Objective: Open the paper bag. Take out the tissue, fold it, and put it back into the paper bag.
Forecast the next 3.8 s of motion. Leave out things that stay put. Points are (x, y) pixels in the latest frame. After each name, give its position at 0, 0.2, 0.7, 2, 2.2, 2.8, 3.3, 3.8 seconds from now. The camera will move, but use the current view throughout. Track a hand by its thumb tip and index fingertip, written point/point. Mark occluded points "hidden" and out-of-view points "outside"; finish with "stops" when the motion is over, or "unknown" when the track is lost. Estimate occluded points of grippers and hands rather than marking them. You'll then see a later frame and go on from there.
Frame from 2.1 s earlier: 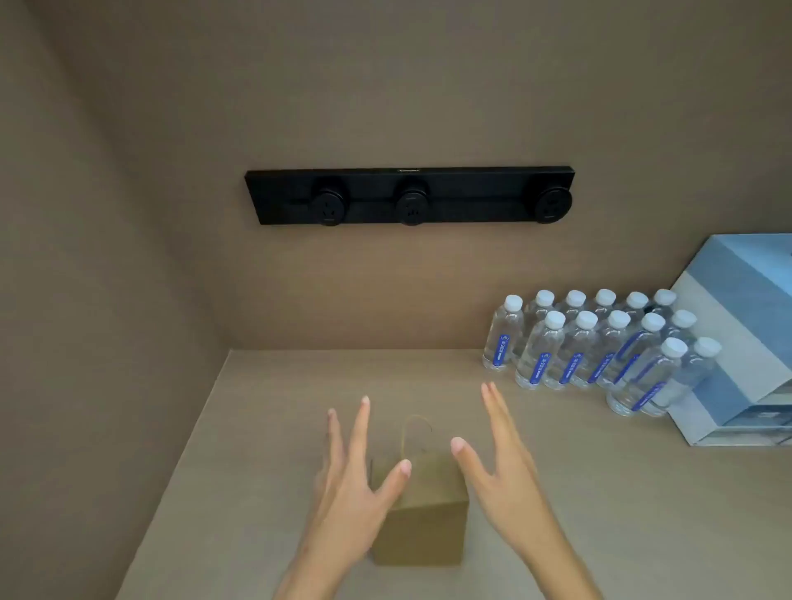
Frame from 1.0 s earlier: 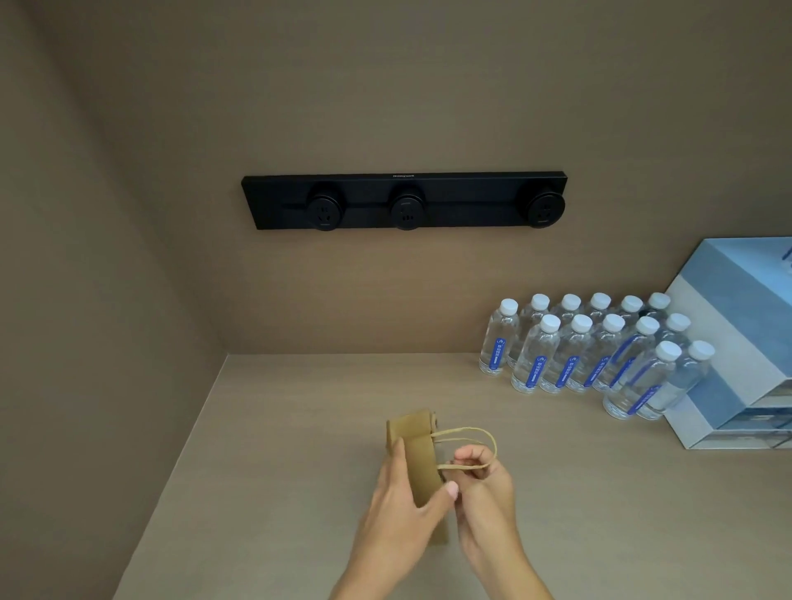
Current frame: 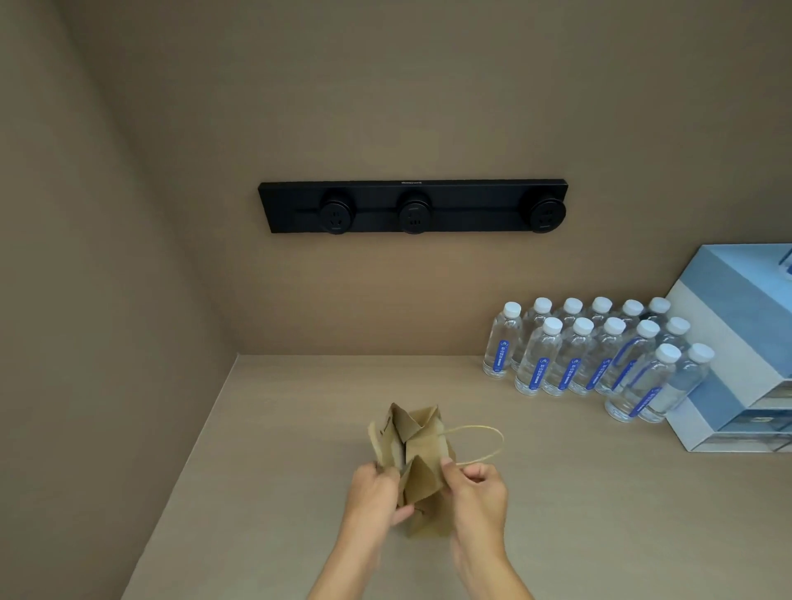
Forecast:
brown paper bag: (418, 473) (418, 475) (401, 484) (434, 493) (437, 498) (417, 496) (432, 502) (432, 502)
white tissue: hidden hidden (400, 484) (419, 494) (431, 488) (420, 476) (431, 452) (418, 420)
left hand: (391, 477)/(403, 472) (389, 488)/(403, 489) (355, 453)/(353, 454) (380, 514)/(409, 444) (380, 513)/(407, 442) (380, 468)/(400, 419) (415, 445)/(416, 456) (409, 403)/(397, 425)
right hand: (443, 462)/(458, 474) (436, 491)/(451, 476) (428, 525)/(428, 464) (446, 516)/(441, 504) (432, 535)/(429, 516) (432, 466)/(420, 458) (451, 459)/(437, 447) (444, 446)/(426, 438)

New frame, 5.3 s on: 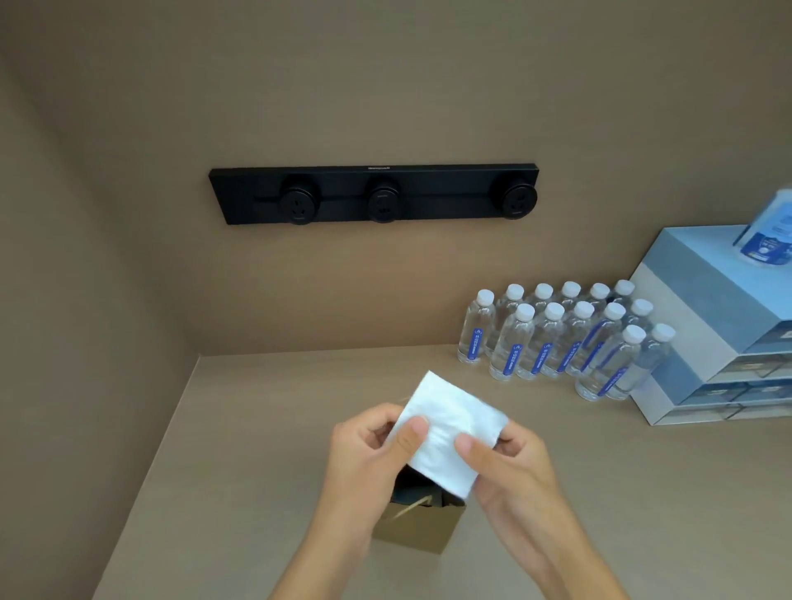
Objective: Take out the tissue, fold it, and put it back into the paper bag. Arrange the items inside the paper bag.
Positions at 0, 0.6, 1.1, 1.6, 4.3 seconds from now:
brown paper bag: (421, 510) (402, 496) (412, 501) (415, 514) (442, 494)
white tissue: (448, 432) (422, 459) (394, 536) hidden hidden
small blue-grey item with logo: (418, 496) (418, 496) (418, 496) (418, 496) (433, 523)
left hand: (425, 421)/(429, 431) (362, 512)/(379, 449) (377, 540)/(371, 447) (380, 552)/(373, 457) (398, 532)/(403, 447)
right hand: (456, 438)/(440, 415) (437, 469)/(438, 466) (410, 534)/(409, 544) (383, 491)/(374, 489) (471, 509)/(470, 517)

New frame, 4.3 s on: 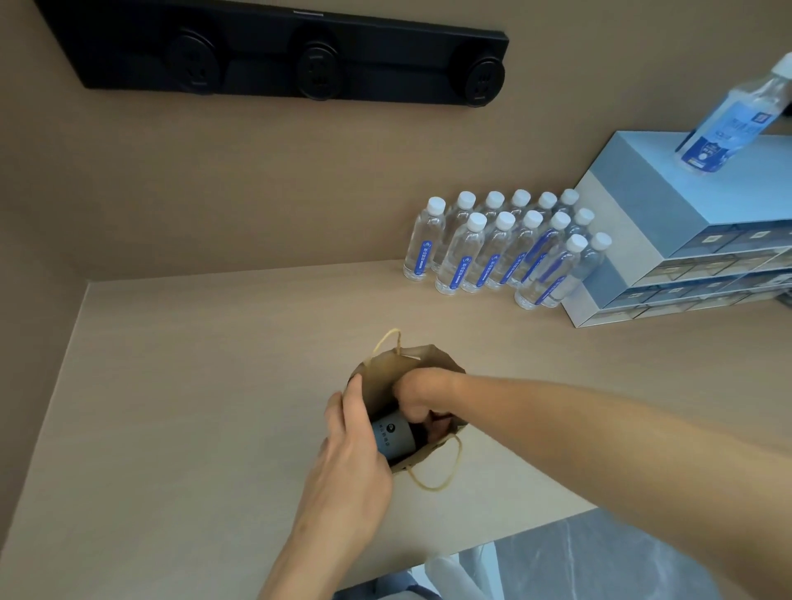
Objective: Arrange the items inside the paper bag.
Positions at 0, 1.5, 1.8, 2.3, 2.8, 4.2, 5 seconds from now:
brown paper bag: (406, 411) (412, 424) (417, 421) (413, 427) (416, 424) (429, 420) (426, 442)
left hand: (360, 451)/(360, 368) (364, 451)/(368, 366) (368, 449)/(371, 366) (369, 450)/(372, 368) (372, 452)/(373, 370) (401, 427)/(390, 363) (388, 404)/(407, 420)
right hand: (426, 417)/(425, 424) (376, 448)/(387, 456) (390, 457)/(399, 452) (370, 448)/(369, 442) (381, 450)/(382, 443) (406, 440)/(403, 441) (473, 380)/(444, 415)

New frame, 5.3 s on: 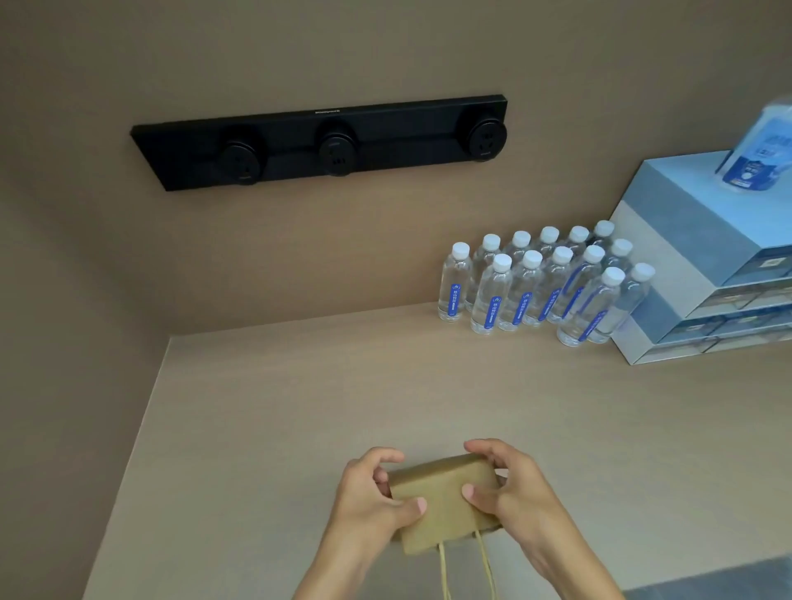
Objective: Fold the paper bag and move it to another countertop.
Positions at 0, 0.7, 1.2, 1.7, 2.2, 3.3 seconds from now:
brown paper bag: (444, 500) (463, 504) outside outside outside outside
left hand: (427, 511)/(411, 470) (434, 499)/(416, 512) outside outside outside outside
right hand: (465, 494)/(461, 455) (497, 512)/(498, 510) outside outside outside outside

